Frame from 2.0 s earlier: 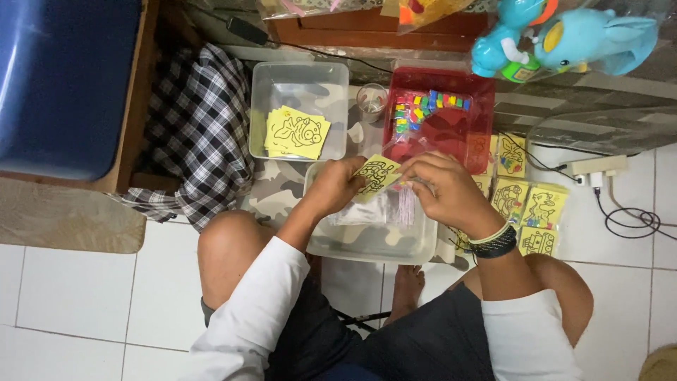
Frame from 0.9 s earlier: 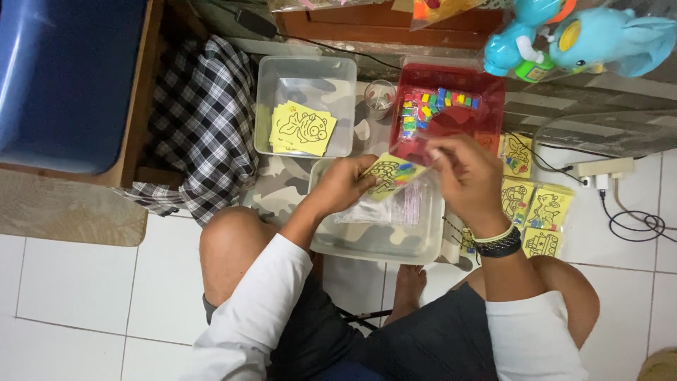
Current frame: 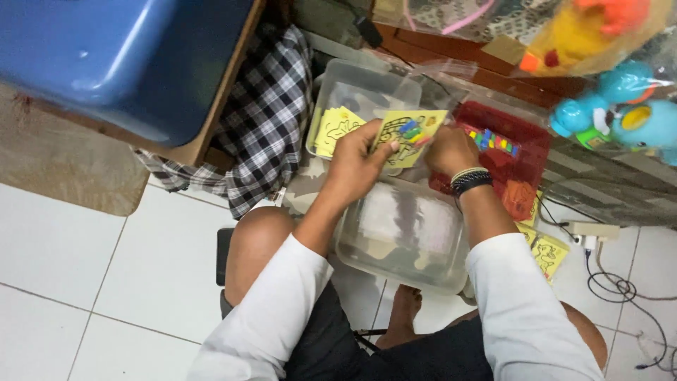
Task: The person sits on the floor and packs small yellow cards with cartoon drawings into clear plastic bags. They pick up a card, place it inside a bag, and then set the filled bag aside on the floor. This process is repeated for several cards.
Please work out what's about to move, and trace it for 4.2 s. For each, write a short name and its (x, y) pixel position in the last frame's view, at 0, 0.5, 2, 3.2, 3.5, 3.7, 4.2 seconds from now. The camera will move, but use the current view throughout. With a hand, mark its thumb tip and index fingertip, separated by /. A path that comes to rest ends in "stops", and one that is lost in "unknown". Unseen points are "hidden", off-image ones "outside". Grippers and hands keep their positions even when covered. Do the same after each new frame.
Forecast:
yellow card with tank drawing: (410, 138) (409, 138) (449, 196) (447, 201) (447, 195) (444, 194) (455, 196)
clear plastic bag: (418, 125) (416, 125) (457, 191) (450, 193) (451, 185) (449, 184) (461, 183)
strip of small colored packets: (413, 131) (409, 133) (454, 196) (446, 212) (440, 205) (442, 208) (446, 212)
left hand: (398, 146)/(401, 132) (392, 146)/(398, 137) (433, 202)/(441, 196) (443, 186)/(448, 183) (441, 174)/(444, 177) (440, 170)/(446, 164) (451, 185)/(451, 130)
right hand: (436, 154)/(435, 146) (458, 143)/(452, 131) (475, 180)/(474, 175) (465, 196)/(467, 182) (464, 187)/(470, 172) (464, 185)/(464, 186) (496, 168)/(481, 176)

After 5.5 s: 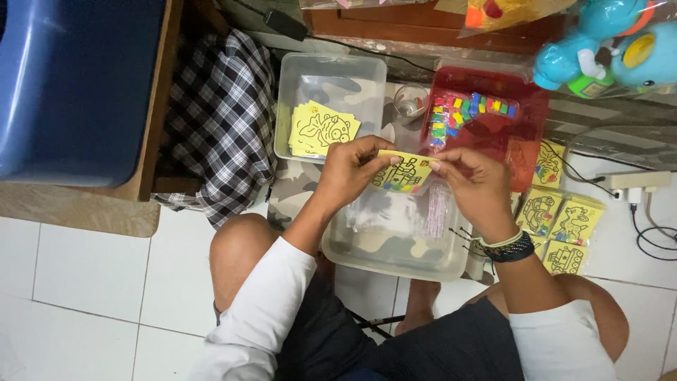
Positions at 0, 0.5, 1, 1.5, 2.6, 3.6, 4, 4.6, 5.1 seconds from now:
yellow card with tank drawing: (404, 171) (408, 175) (419, 166) (639, 189) (521, 207) (544, 216) stops
clear plastic bag: (404, 171) (408, 175) (419, 166) (639, 189) (521, 207) (544, 216) stops
clear plastic bag: hidden hidden hidden hidden hidden hidden hidden (386, 210) (399, 201)
strip of small colored packets: (401, 187) (409, 197) (420, 193) (606, 216) (513, 223) (540, 241) stops
left hand: (394, 160)/(397, 148) (389, 169)/(389, 164) (398, 160)/(395, 153) (378, 221)/(383, 199) (369, 248)/(380, 226) (337, 228)/(352, 213) (340, 221)/(351, 206) (358, 217)/(365, 200) (374, 204)/(378, 201)
right hand: (431, 166)/(433, 159) (441, 154)/(444, 151) (450, 155)/(456, 145) outside (545, 207)/(548, 204) (436, 221)/(433, 211) (424, 227)/(424, 197) (413, 210)/(419, 207) (425, 214)/(425, 198)

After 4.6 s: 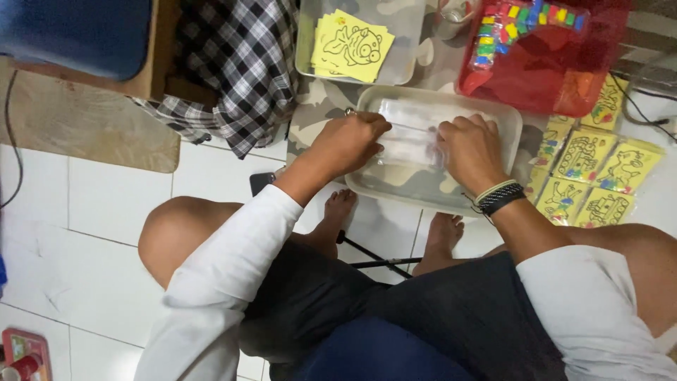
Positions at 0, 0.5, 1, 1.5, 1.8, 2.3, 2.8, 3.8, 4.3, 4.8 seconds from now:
yellow card with fish drawing: (353, 48) (353, 48) (353, 48) (353, 48) (353, 48) (353, 48) (353, 48) outside outside (487, 26)
clear plastic bag: (408, 143) (424, 131) (436, 132) (458, 121) (396, 58) (325, 11) (344, 10) (414, 33) (435, 62) (432, 66)
left hand: (377, 148)/(386, 129) (395, 135)/(400, 131) (421, 141)/(430, 117) (444, 120)/(453, 112) (375, 35)/(382, 33) outside outside (409, 29)/(410, 22) (425, 54)/(429, 46) (430, 69)/(429, 63)
right hand: (439, 146)/(445, 142) (452, 144)/(454, 126) (467, 114)/(464, 103) (471, 86)/(471, 78) (430, 66)/(426, 51) (415, 29)/(406, 26) (389, 42)/(387, 33) outside outside (549, 2)/outside

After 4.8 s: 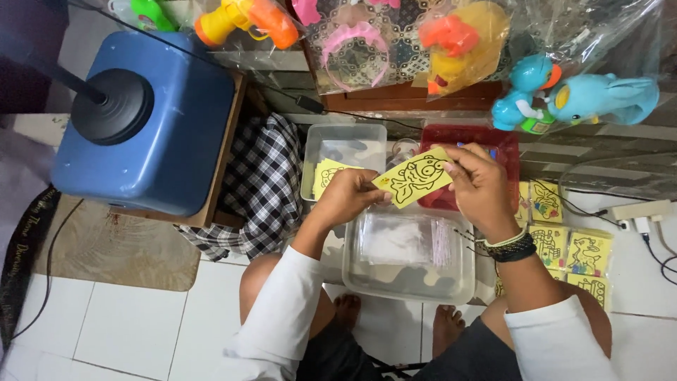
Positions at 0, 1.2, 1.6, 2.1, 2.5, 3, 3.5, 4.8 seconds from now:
yellow card with fish drawing: (416, 177) (389, 197) (378, 184) (363, 170) (361, 172) (367, 177) (390, 186) (401, 197)
clear plastic bag: (389, 199) (395, 193) (386, 177) (368, 158) (368, 157) (372, 163) (399, 182) (405, 191)
strip of small colored packets: hidden hidden hidden (430, 172) (436, 173) (447, 174) (440, 185) (418, 185)
left hand: (388, 201)/(387, 197) (392, 200)/(394, 189) (371, 187)/(378, 173) (360, 171)/(362, 167) (360, 170)/(362, 166) (365, 175)/(366, 172) (380, 190)/(383, 183) (399, 198)/(398, 194)
right hand: (448, 164)/(441, 152) (415, 179)/(419, 179) (435, 163)/(440, 161) (428, 184)/(434, 170) (442, 177)/(438, 175) (465, 161)/(460, 158) (439, 181)/(439, 177) (428, 169)/(423, 167)

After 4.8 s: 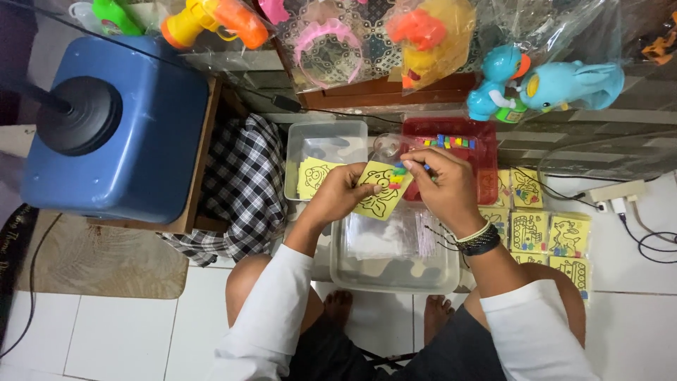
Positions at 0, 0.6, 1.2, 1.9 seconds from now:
yellow card with fish drawing: (382, 190) (382, 189) (349, 156) (330, 154)
clear plastic bag: (386, 184) (386, 183) (352, 146) (333, 140)
strip of small colored packets: (398, 178) (387, 186) (353, 150) (332, 152)
left hand: (381, 192)/(380, 187) (379, 188)/(378, 184) (347, 154)/(346, 150) (320, 155)/(324, 144)
right hand: (407, 162)/(403, 160) (404, 170)/(401, 168) (428, 152)/(423, 145) (391, 161)/(394, 160)

